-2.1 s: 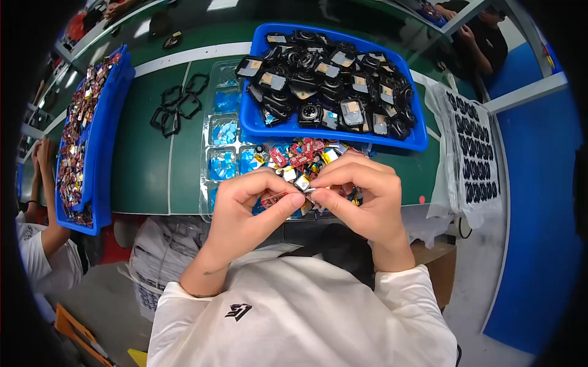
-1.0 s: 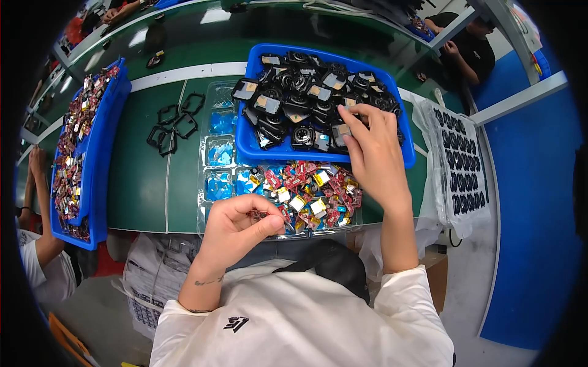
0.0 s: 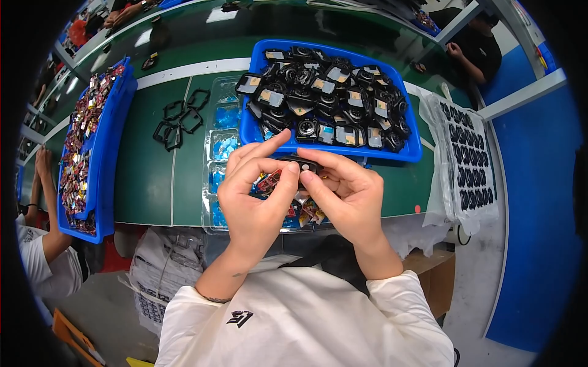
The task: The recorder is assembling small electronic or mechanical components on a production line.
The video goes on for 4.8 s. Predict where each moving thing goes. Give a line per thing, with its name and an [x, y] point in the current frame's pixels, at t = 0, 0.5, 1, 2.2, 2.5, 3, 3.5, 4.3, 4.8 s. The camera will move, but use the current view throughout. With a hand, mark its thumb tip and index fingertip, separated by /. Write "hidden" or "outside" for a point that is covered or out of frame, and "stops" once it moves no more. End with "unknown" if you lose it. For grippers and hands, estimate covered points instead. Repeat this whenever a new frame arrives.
red circuit board with battery: [267, 182] [290, 164] [297, 180] [231, 26] [227, 39] stops
black smartwatch case: [301, 168] [310, 166] [309, 172] [236, 29] [230, 38] stops
red circuit board with battery: hidden hidden hidden hidden hidden hidden [296, 166] [277, 183] [273, 204]
left hand: [294, 170]/[290, 171] [300, 174]/[295, 166] [294, 189]/[285, 184] [226, 33]/[214, 44] [217, 41]/[209, 46] [259, 166]/[255, 161] [256, 185]/[252, 175] [275, 196]/[277, 177] [276, 204]/[273, 201]
right hand: [307, 175]/[302, 151] [320, 162]/[321, 144] [307, 168]/[305, 150] [333, 171]/[328, 158] [330, 179]/[332, 171] [304, 182]/[304, 170] [305, 178]/[308, 169] [303, 202]/[305, 189] [298, 204]/[297, 201]

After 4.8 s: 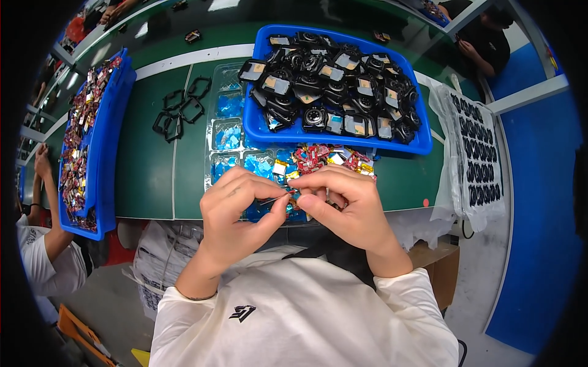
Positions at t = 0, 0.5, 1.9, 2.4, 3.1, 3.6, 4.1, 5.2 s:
red circuit board with battery: [278, 197] [267, 209] [256, 181] [239, 171] [250, 164] [254, 170] [254, 168] [288, 173]
black smartwatch case: [253, 71] [253, 71] [253, 71] [253, 71] [288, 144] [293, 159] [293, 158] [305, 168]
left hand: [282, 197]/[278, 194] [286, 214]/[285, 208] [234, 159]/[241, 155] [246, 158]/[249, 156] [274, 154]/[274, 152] [282, 162]/[283, 158] [282, 160]/[284, 158] [280, 183]/[277, 179]
right hand: [305, 198]/[304, 194] [303, 211]/[311, 207] [276, 186]/[280, 179] [265, 70]/[271, 53] [295, 140]/[285, 119] [296, 163]/[292, 138] [298, 165]/[295, 141] [303, 162]/[305, 144]

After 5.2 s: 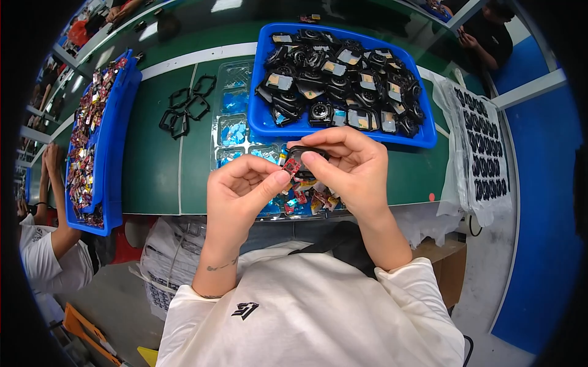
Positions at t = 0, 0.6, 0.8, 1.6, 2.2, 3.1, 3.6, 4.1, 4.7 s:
red circuit board with battery: [291, 167] [288, 161] [287, 162] [300, 234] [301, 73] [379, 26] stops
black smartwatch case: [308, 161] [297, 162] [297, 163] [309, 226] [312, 81] [383, 27] stops
red circuit board with battery: hidden hidden hidden hidden hidden hidden [312, 151] [313, 153] [298, 167]
left hand: [284, 176]/[280, 172] [282, 171]/[279, 167] [281, 170]/[277, 167] [297, 218]/[293, 213] [187, 170]/[191, 164] [190, 164]/[200, 179] [240, 171]/[236, 168] [273, 176]/[272, 166] [290, 173]/[287, 159]
right hand: [306, 155]/[307, 137] [305, 162]/[302, 151] [304, 163]/[302, 151] [318, 223]/[307, 220] [339, 76]/[333, 73] [399, 50]/[398, 50] [315, 159]/[333, 152] [325, 145]/[324, 140] [307, 159]/[306, 124]

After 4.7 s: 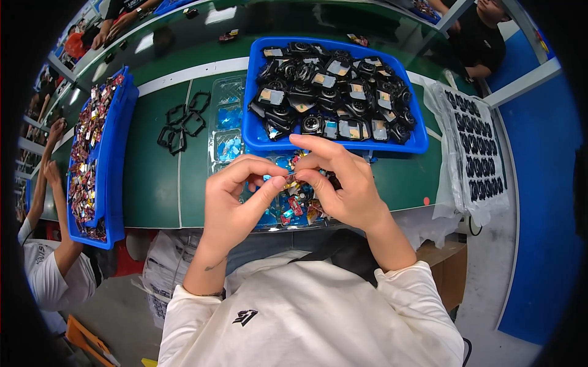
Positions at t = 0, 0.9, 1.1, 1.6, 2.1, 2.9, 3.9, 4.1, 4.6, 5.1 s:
red circuit board with battery: [292, 180] [267, 187] [268, 192] [274, 209] [277, 214] [243, 190] [263, 182] [268, 181] [266, 178] [275, 183]
black smartwatch case: [312, 125] [312, 125] [312, 125] [312, 125] [312, 125] [312, 125] [306, 167] [300, 172] stops
left hand: [285, 186]/[281, 172] [286, 190]/[281, 182] [290, 200]/[286, 189] [295, 221]/[293, 217] [299, 230]/[297, 221] [266, 190]/[266, 187] [288, 183]/[285, 178] [289, 180]/[285, 179] [286, 177]/[283, 174] [290, 176]/[285, 173]
right hand: [300, 172]/[297, 138] [306, 181]/[303, 171] [306, 189]/[307, 182] [313, 223]/[302, 210] [308, 231]/[304, 222] [332, 165]/[329, 152] [313, 169]/[304, 146] [300, 181]/[291, 153] [300, 181]/[291, 155] [308, 175]/[297, 156]

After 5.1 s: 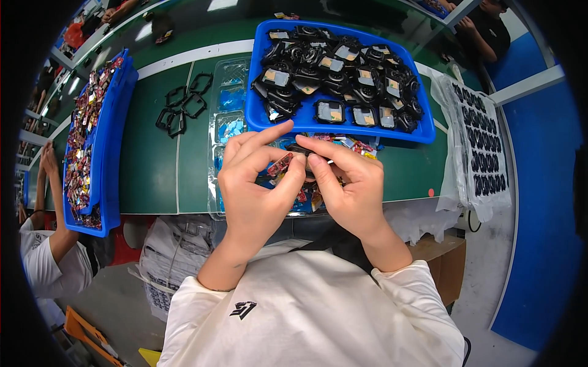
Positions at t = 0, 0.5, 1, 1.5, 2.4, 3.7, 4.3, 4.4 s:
red circuit board with battery: [279, 166] [293, 159] [304, 166] [337, 76] [342, 13] stops
black smartwatch case: [303, 156] [308, 159] [320, 166] [343, 74] [345, 13] stops
red circuit board with battery: hidden hidden hidden hidden hidden [308, 172] [294, 162] [293, 165]
left hand: [295, 160]/[290, 157] [288, 168]/[280, 168] [296, 174]/[292, 170] [215, 159]/[220, 176] [204, 161]/[202, 170] [295, 184]/[305, 176] [279, 167]/[285, 161] [283, 172]/[288, 168]
right hand: [313, 159]/[303, 139] [313, 156]/[304, 133] [315, 166]/[313, 149] [341, 71]/[334, 64] [370, 11]/[370, 13] [319, 160]/[316, 146] [304, 177]/[315, 164] [308, 173]/[317, 163]

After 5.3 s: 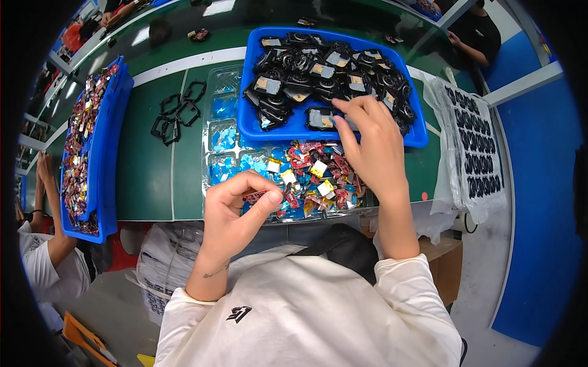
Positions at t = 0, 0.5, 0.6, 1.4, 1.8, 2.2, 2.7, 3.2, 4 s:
red circuit board with battery: [255, 195] [256, 203] [256, 205] [250, 187] [257, 188] [257, 185] [276, 185] [288, 189] [295, 194]
black smartwatch case: hidden hidden hidden [293, 177] [289, 177] [288, 175] [290, 176] [300, 177] [300, 188]
left hand: [280, 197]/[278, 197] [285, 201]/[282, 201] [285, 203]/[281, 201] [284, 182]/[280, 177] [280, 178]/[275, 176] [278, 177]/[275, 174] [281, 187]/[274, 181] [284, 197]/[279, 193] [288, 198]/[282, 192]
right hand: [338, 119]/[342, 111] [324, 148]/[333, 129] [327, 139]/[334, 122] [305, 172]/[295, 150] [295, 185]/[288, 161] [294, 183]/[286, 161] [301, 178]/[296, 160] [305, 174]/[308, 158] [300, 197]/[302, 177]

